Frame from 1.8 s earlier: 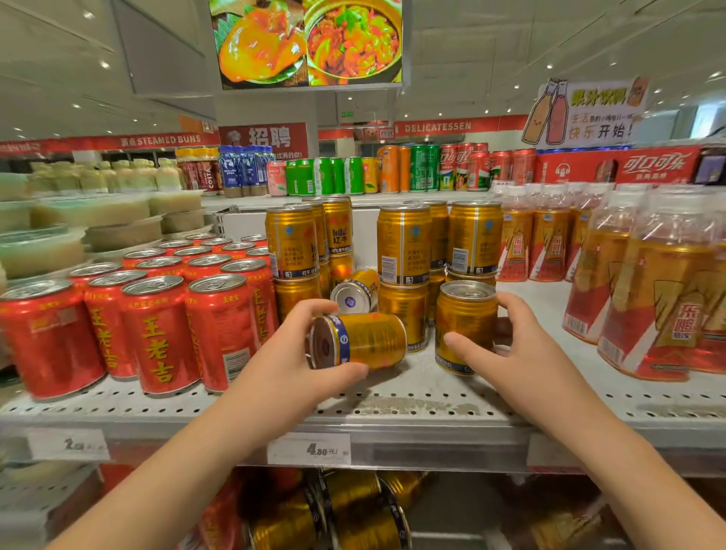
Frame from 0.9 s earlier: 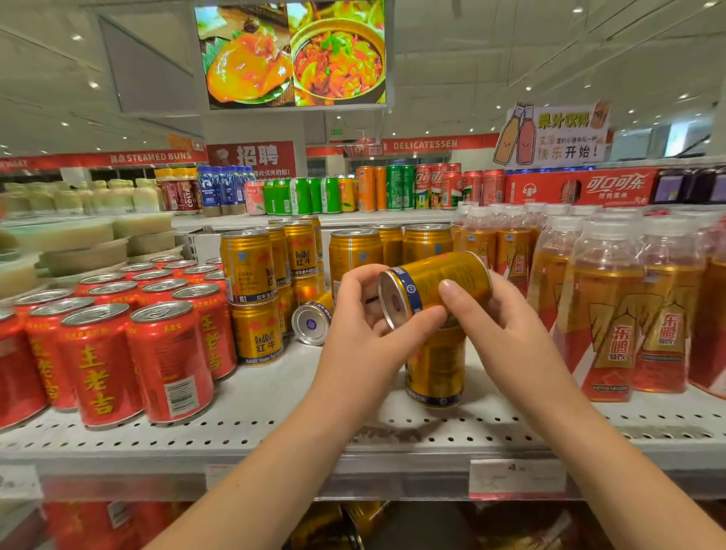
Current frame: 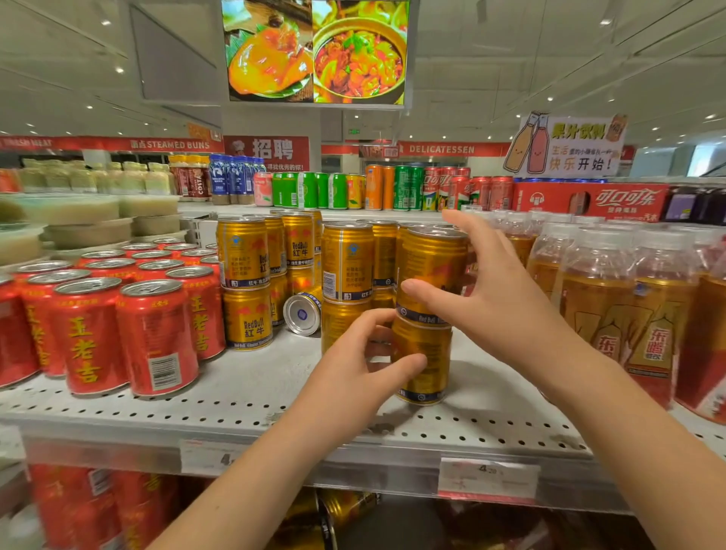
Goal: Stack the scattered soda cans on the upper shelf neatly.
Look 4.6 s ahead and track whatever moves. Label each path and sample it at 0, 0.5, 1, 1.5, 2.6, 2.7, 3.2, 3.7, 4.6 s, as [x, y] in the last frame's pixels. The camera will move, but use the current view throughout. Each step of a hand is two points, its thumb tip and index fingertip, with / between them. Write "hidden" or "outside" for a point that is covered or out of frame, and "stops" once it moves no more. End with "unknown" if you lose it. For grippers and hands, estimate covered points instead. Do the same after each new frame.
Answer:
gold Red Bull can: [431, 276] [427, 276] [427, 276] [427, 276] [295, 272] stops
gold Red Bull can: [421, 359] [419, 356] [419, 356] [421, 358] hidden hidden [299, 352] [299, 352] [293, 348]
gold Red Bull can: [305, 312] [305, 312] [299, 318] [293, 325] [234, 367] [276, 370] [482, 338] [493, 332] [493, 332]
left hand: [423, 353]/[411, 311] [309, 309]/[307, 288] [333, 323]/[327, 286] [316, 338]/[271, 312] [243, 377]/[244, 333] [289, 385]/[288, 331] [513, 344]/[471, 319] [509, 347]/[477, 324] [315, 332]/[278, 288]
right hand: [406, 284]/[440, 209] [455, 305]/[482, 254] [433, 354]/[453, 300] [407, 374]/[425, 321] [302, 364]/[340, 317] [387, 349]/[397, 328] [550, 391]/[527, 380] [538, 413]/[520, 403] [362, 326]/[372, 276]

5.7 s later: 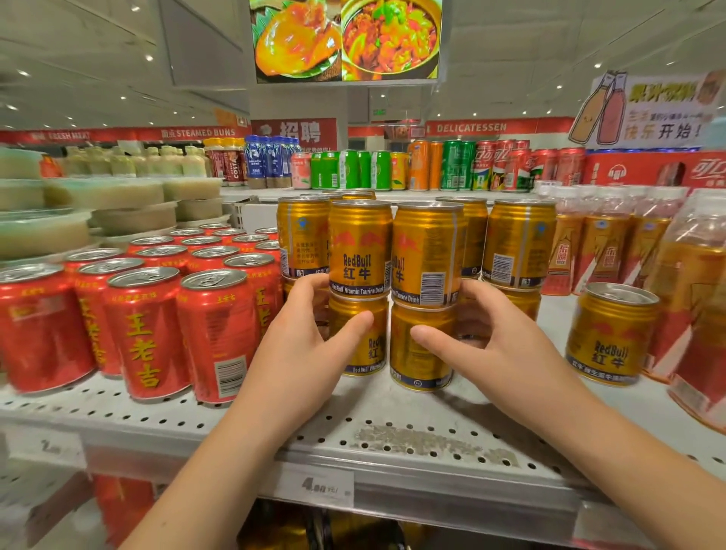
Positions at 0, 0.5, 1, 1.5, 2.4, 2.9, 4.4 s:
gold Red Bull can: [360, 248] [357, 250] [336, 253] [321, 252] [318, 251] [307, 248] [308, 249]
gold Red Bull can: [360, 332] [356, 336] [340, 341] [329, 338] [322, 336] [309, 330] [309, 330]
gold Red Bull can: [428, 254] [428, 254] [405, 257] [398, 256] stops
gold Red Bull can: [422, 345] [422, 346] [398, 351] [391, 351] [386, 351] [386, 351] [395, 354]
left hand: [373, 313]/[346, 274] [367, 317]/[351, 272] [367, 332]/[331, 270] [337, 326]/[295, 260] [341, 343]/[293, 355] [336, 291]/[272, 236] [376, 298]/[363, 253]
right hand: [418, 329]/[431, 275] [420, 333]/[436, 280] [392, 333]/[415, 276] [391, 321]/[403, 277] [357, 365]/[382, 311] [356, 366]/[380, 311] [380, 363]/[397, 314]

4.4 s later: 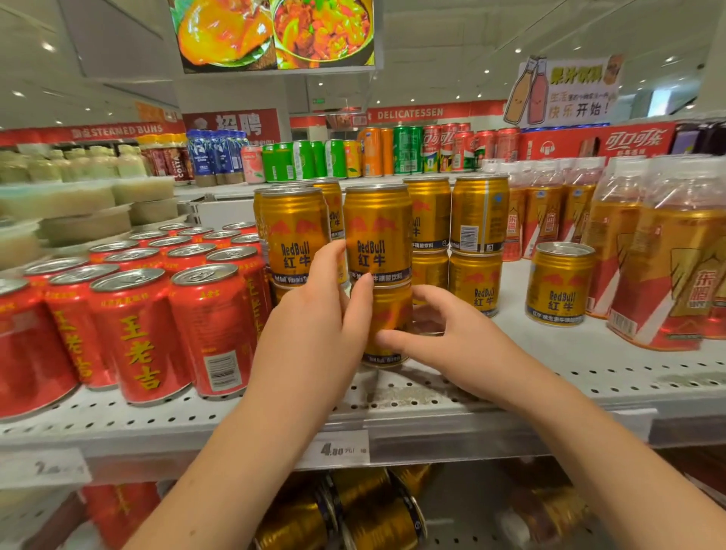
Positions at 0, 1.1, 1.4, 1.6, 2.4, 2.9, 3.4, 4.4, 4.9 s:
gold Red Bull can: [387, 323] [369, 317] stops
gold Red Bull can: [429, 213] [429, 213] [429, 213] [429, 213] [426, 213] [428, 212] [428, 216] [456, 231] [451, 231]
gold Red Bull can: [429, 276] [429, 276] [429, 276] [429, 276] [436, 269] [444, 267] [441, 270] [476, 321] [455, 322]
gold Red Bull can: [479, 214] [479, 214] [479, 214] [479, 214] [482, 215] [473, 215] [498, 220] [522, 222] [522, 222]
gold Red Bull can: [475, 282] [475, 282] [475, 282] [475, 282] [478, 282] [471, 279] [497, 298] [530, 296] [530, 296]
left hand: [369, 273]/[350, 233] [338, 369]/[338, 386] [334, 374]/[337, 393] [334, 374]/[338, 393] [468, 282]/[454, 270] [457, 268]/[443, 246] [452, 254]/[427, 238] [403, 285]/[412, 250] [425, 258]/[418, 216]
right hand: [377, 332]/[384, 288] [359, 354]/[386, 293] [364, 353]/[390, 300] [367, 347]/[387, 302] [490, 290]/[486, 265] [462, 276]/[473, 253] [484, 278]/[496, 248] [464, 351]/[480, 295] [433, 338]/[455, 279]

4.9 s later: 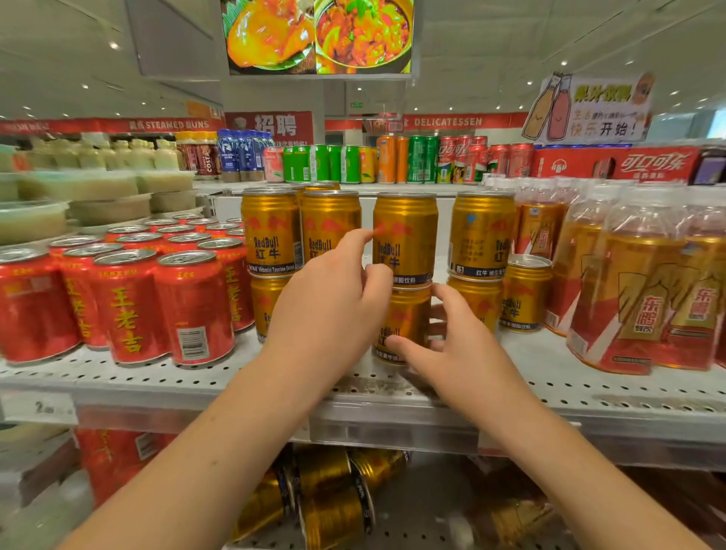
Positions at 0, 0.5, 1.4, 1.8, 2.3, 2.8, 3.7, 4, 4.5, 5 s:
gold Red Bull can: [525, 293] [525, 293] [525, 293] [525, 285] [526, 269] [526, 269] [526, 269] [526, 269] [501, 278] [482, 280]
gold Red Bull can: [405, 238] [409, 239] [391, 233] stops
gold Red Bull can: [405, 322] [402, 325] [387, 306] stops
gold Red Bull can: [481, 235] [481, 235] [481, 235] [481, 235] [482, 235] [468, 239] [464, 235] [452, 236] stops
gold Red Bull can: [478, 302] [478, 302] [478, 302] [478, 302] [480, 311] [468, 323] [457, 320] [448, 317] stops
left hand: [375, 260]/[377, 222] [411, 235]/[382, 206] [460, 335]/[459, 342] [460, 334]/[460, 335] [444, 327]/[448, 333] [463, 296]/[456, 278] [469, 245]/[439, 252] [453, 280]/[435, 293] [408, 321]/[401, 333] [404, 325]/[399, 337]
right hand: [382, 335]/[412, 283] [391, 342]/[416, 280] [514, 302]/[524, 272] [497, 310]/[541, 257] [469, 303]/[476, 269] [453, 320]/[469, 269] [447, 315]/[463, 257] [441, 310]/[458, 257] [484, 290]/[518, 257] [449, 272]/[470, 253]

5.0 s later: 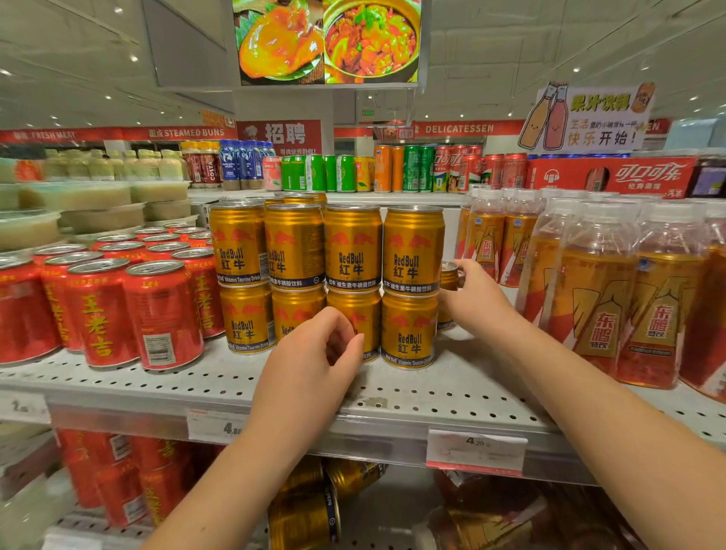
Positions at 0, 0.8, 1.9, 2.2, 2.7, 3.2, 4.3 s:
gold Red Bull can: [449, 293] hidden hidden hidden [417, 302] stops
amber energy drink bottle: [590, 297] [590, 297] [590, 297] [590, 297] [591, 298] [587, 292] [570, 291]
left hand: [362, 337]/[354, 349] [365, 340]/[359, 350] [298, 346]/[290, 377] [309, 378]/[308, 386] [639, 356]/[576, 316] [643, 344]/[584, 301] [619, 352]/[536, 291]
right hand: [419, 284]/[444, 265] [434, 285]/[430, 287] [456, 374]/[455, 382] [485, 414]/[477, 389] outside/[711, 374] outside/[706, 378] [692, 365]/[661, 356]

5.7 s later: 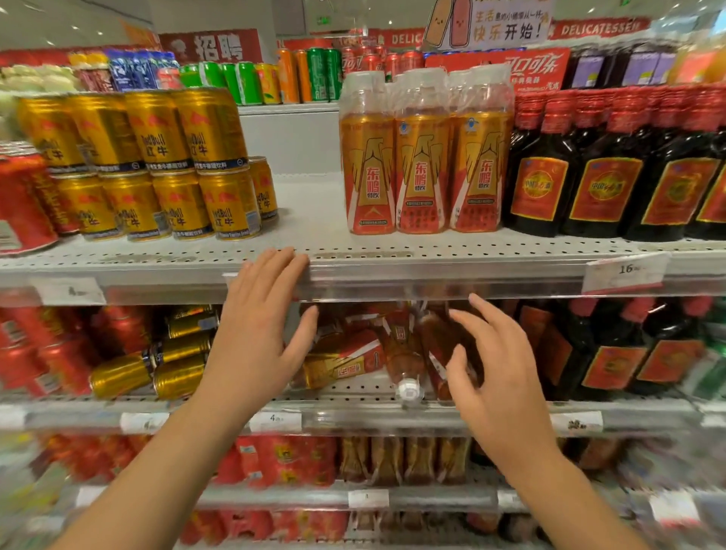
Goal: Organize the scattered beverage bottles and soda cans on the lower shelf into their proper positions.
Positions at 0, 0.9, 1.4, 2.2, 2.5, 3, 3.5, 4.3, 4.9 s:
amber energy drink bottle: [467, 340] [484, 348] [483, 340] [499, 336] [498, 343] [500, 342] [493, 341] [508, 339] [507, 336]
amber energy drink bottle: [439, 354] [439, 354] [439, 354] [460, 339] [461, 344] [450, 329] [457, 324] [479, 318] [479, 318]
amber energy drink bottle: [402, 349] [402, 349] [414, 337] [426, 363] [417, 339] stops
left hand: [314, 308]/[302, 258] [415, 384]/[394, 383] [457, 364]/[429, 346] [477, 357]/[447, 332] [485, 366]/[457, 360] [462, 329]/[445, 311] [468, 337]/[454, 305] [441, 328]/[451, 305] [422, 372]/[407, 326]
right hand: [455, 351]/[451, 313] [493, 376]/[494, 358] [488, 350]/[511, 331] [488, 349]/[509, 337] [482, 356]/[509, 337] [487, 361]/[516, 339] [489, 373]/[502, 335] [499, 373]/[520, 346] [476, 384]/[478, 384]

